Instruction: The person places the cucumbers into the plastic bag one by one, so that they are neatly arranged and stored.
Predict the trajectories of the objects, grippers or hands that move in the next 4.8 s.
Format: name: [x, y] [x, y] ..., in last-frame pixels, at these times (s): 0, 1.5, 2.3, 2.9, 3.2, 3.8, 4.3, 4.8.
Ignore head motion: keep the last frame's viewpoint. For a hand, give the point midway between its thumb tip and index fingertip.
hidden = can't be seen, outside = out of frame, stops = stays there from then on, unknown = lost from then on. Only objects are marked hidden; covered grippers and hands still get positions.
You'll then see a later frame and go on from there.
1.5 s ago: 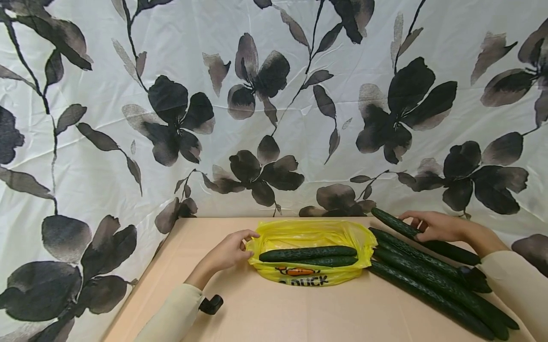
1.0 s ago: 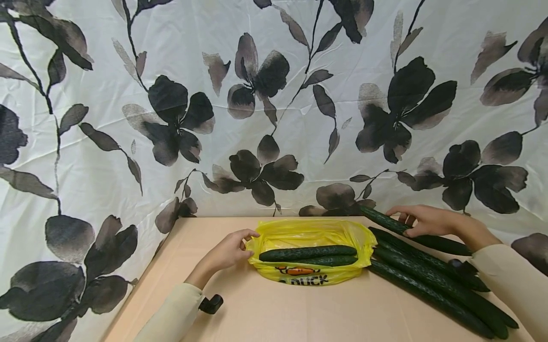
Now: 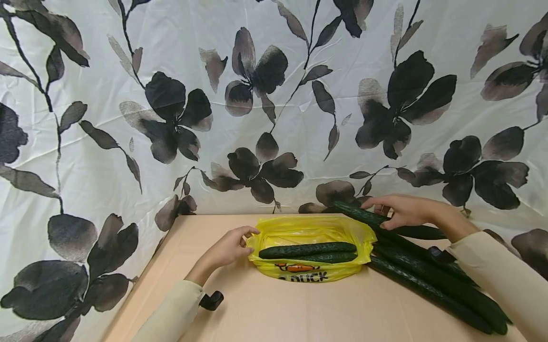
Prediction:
dark green cucumber: [388, 224] [333, 224] [317, 227] [310, 234] [309, 240] [307, 246] [307, 242] [306, 239]
right hand: [370, 218] [320, 223] [303, 225] [295, 232] [294, 238] [292, 246] [294, 244] [294, 240]

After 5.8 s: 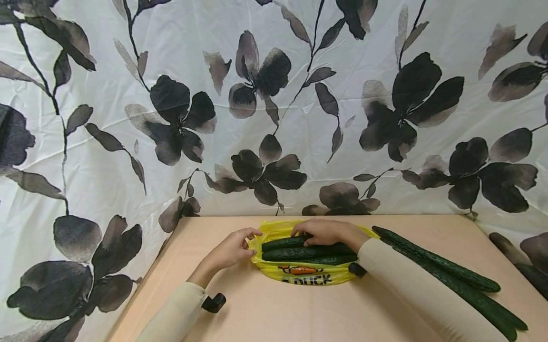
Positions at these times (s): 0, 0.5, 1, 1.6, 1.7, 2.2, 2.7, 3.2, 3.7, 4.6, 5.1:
right hand: [295, 243] [296, 244] [302, 240] [319, 238] [322, 238] [340, 237] [353, 238] [368, 237] [383, 239] [409, 246] [417, 251]

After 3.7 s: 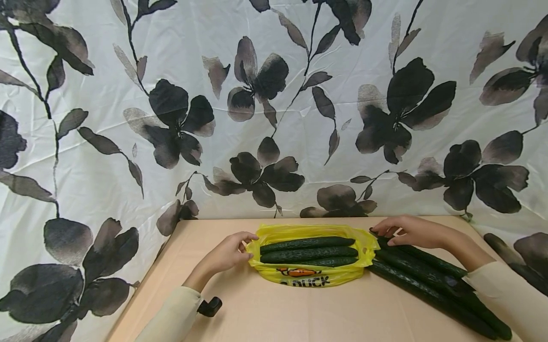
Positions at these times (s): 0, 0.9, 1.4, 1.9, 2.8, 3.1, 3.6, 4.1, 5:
dark green cucumber: [432, 260] [432, 260] [432, 260] [432, 261] [430, 250] [422, 245] [399, 239] [378, 234] [342, 230]
right hand: [380, 238] [404, 244] [412, 250] [418, 254] [418, 248] [412, 243] [390, 239] [371, 235] [338, 232]

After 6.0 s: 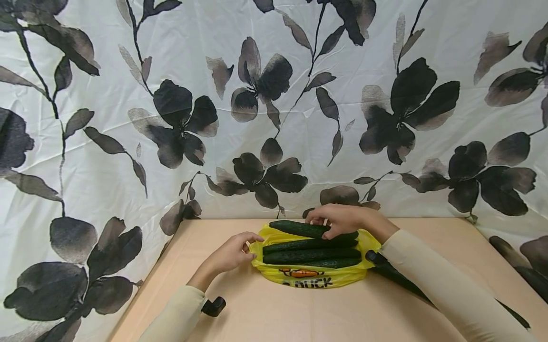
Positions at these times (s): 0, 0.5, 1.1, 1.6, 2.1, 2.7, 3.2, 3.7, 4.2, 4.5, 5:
right hand: [313, 233] [310, 233] [304, 236] [304, 233] [304, 234] [318, 227] [342, 226] [349, 224] [355, 229] [356, 226] [365, 229]

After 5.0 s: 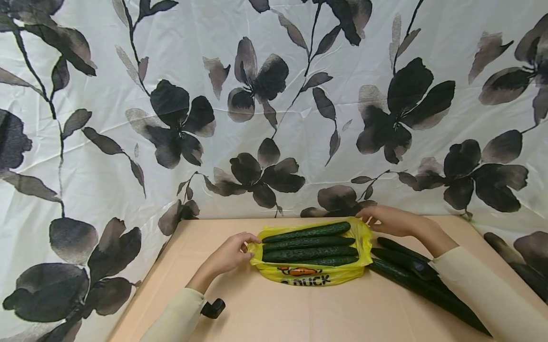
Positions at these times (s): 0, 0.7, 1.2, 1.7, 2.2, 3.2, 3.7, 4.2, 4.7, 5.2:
dark green cucumber: [445, 275] [445, 275] [445, 275] [445, 275] [445, 275] [446, 278] [447, 276] [446, 274] [441, 265] [430, 254]
right hand: [362, 227] [399, 254] [412, 261] [422, 266] [423, 264] [423, 266] [424, 264] [425, 263] [418, 255] [409, 245]

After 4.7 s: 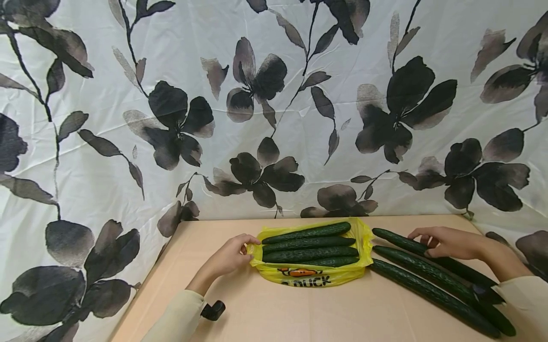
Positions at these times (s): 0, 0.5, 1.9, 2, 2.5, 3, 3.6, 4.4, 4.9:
dark green cucumber: [440, 258] [430, 247] [360, 220] [355, 222] [330, 225] [311, 228] [303, 232] [306, 234] [307, 234]
right hand: [417, 249] [407, 240] [346, 222] [340, 222] [319, 226] [300, 228] [290, 233] [295, 236] [314, 233]

